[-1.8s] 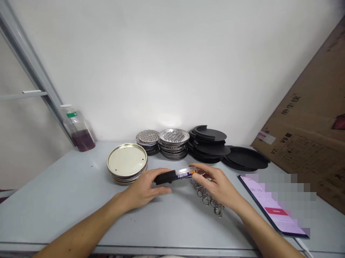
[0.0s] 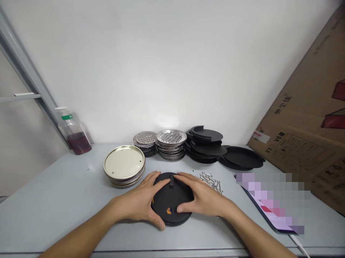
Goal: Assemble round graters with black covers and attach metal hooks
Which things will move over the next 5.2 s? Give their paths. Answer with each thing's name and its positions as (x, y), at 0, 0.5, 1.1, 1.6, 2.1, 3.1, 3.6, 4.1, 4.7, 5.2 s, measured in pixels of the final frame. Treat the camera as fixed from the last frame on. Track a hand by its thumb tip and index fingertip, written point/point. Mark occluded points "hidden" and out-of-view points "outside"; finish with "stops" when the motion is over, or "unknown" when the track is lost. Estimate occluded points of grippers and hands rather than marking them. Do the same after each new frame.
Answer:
right hand: (179, 213)/(174, 176) (188, 204)/(181, 170) (198, 177)/(195, 179) (200, 182)/(195, 179) (199, 182)/(198, 185) (203, 184)/(197, 183) (200, 180)/(198, 180) (195, 178)/(196, 183) (174, 179)/(172, 181) (179, 181)/(168, 175)

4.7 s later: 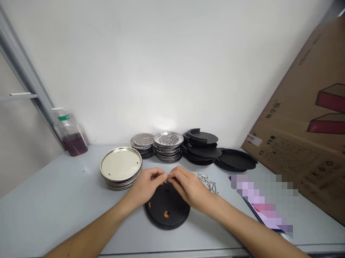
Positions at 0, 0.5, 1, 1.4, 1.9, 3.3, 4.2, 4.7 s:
small metal hook: (168, 178) (169, 178) (176, 170) (172, 175) (173, 175) (173, 181) (170, 178) (172, 179)
left hand: (169, 175)/(167, 183) (171, 177)/(171, 184) (171, 179)/(170, 171) (171, 181)/(172, 173) (170, 180)/(174, 175) (170, 184)/(177, 178) (169, 176)/(172, 175) (172, 179)/(175, 176)
right hand: (171, 180)/(169, 182) (175, 183)/(165, 176) (182, 173)/(176, 171) (177, 177)/(171, 179) (178, 176)/(171, 178) (175, 182)/(177, 194) (173, 181)/(170, 186) (174, 182)/(168, 185)

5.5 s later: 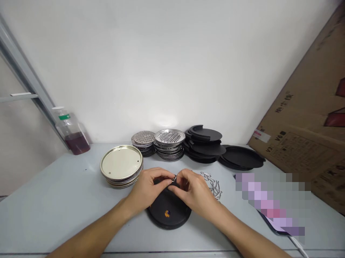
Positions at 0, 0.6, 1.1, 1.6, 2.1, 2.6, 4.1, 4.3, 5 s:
small metal hook: (175, 178) (171, 174) (171, 169) (169, 171) stops
left hand: (171, 180)/(176, 178) (167, 175)/(170, 171) (169, 169)/(172, 163) (167, 170)/(172, 170) (166, 172)/(170, 171) (165, 172)/(169, 172) (165, 175)/(171, 176) (165, 175)/(171, 177) (166, 174)/(171, 171)
right hand: (173, 185)/(180, 187) (177, 176)/(172, 177) (172, 171)/(172, 169) (176, 170)/(170, 170) (176, 175)/(170, 174) (178, 175)/(168, 172) (176, 177)/(171, 181) (176, 177)/(171, 182) (177, 176)/(172, 177)

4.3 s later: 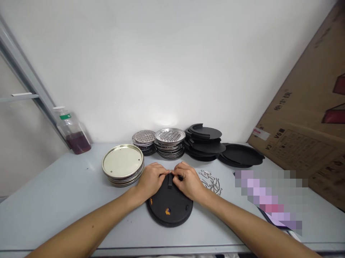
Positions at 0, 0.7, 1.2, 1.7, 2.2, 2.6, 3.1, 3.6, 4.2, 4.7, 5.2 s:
round grater with black cover: (170, 199) (169, 198) (170, 199) (170, 200) (170, 200) (170, 200) (169, 200) (171, 200) (175, 203) (165, 198) (160, 199)
small metal hook: (171, 171) (171, 171) (172, 171) (173, 172) (173, 173) (173, 170) (170, 165) (171, 166) (171, 166) (161, 161) (163, 161)
left hand: (166, 173)/(172, 175) (167, 172)/(172, 169) (166, 171)/(173, 170) (165, 172)/(173, 172) (165, 172)/(173, 173) (165, 171)/(173, 171) (173, 169)/(176, 171) (174, 167)/(178, 168) (169, 159)/(173, 162) (158, 153)/(161, 156) (163, 152)/(164, 156)
right hand: (176, 175)/(172, 180) (177, 174)/(173, 175) (178, 173)/(176, 175) (180, 174)/(177, 176) (180, 173)/(178, 176) (178, 167)/(175, 167) (171, 164)/(170, 162) (172, 164)/(171, 162) (177, 160)/(169, 166) (171, 182)/(162, 170) (172, 179)/(175, 179)

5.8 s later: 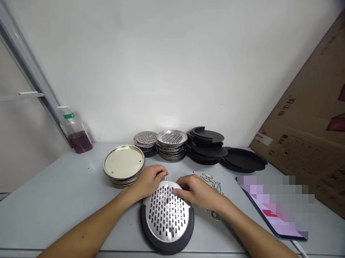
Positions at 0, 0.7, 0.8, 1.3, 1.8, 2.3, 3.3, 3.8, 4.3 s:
round grater with black cover: (168, 216) (166, 209) (166, 209) (172, 208) (172, 207) (171, 206) (173, 195) (173, 193) (171, 193)
left hand: (168, 171)/(169, 177) (166, 167)/(168, 172) (167, 167)/(168, 172) outside/(178, 183) outside/(181, 186) (168, 252)/(178, 188) (169, 225)/(186, 194) (176, 234)/(187, 192) (179, 238)/(180, 181)
right hand: (173, 191)/(184, 196) outside/(161, 191) outside/(159, 194) (188, 219)/(175, 193) (188, 230)/(179, 192) (190, 237)/(171, 178) (181, 177)/(177, 173) (181, 174)/(176, 169) (179, 175)/(174, 168)

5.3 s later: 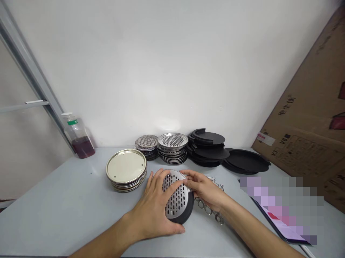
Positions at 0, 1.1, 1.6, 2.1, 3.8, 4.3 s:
round grater with black cover: (172, 197) (169, 187) (101, 144) (92, 165) hidden (110, 152)
round gold metal plate: (126, 166) (126, 166) (126, 166) (126, 166) (130, 158) (176, 209)
left hand: (178, 232)/(183, 180) (171, 218)/(176, 171) (109, 150)/(105, 129) (100, 169)/(98, 154) (121, 144)/(120, 145) (165, 183)/(166, 185)
right hand: (181, 179)/(178, 174) (178, 198)/(171, 183) (171, 222)/(167, 185) (168, 228)/(163, 189) (181, 204)/(172, 189) unknown

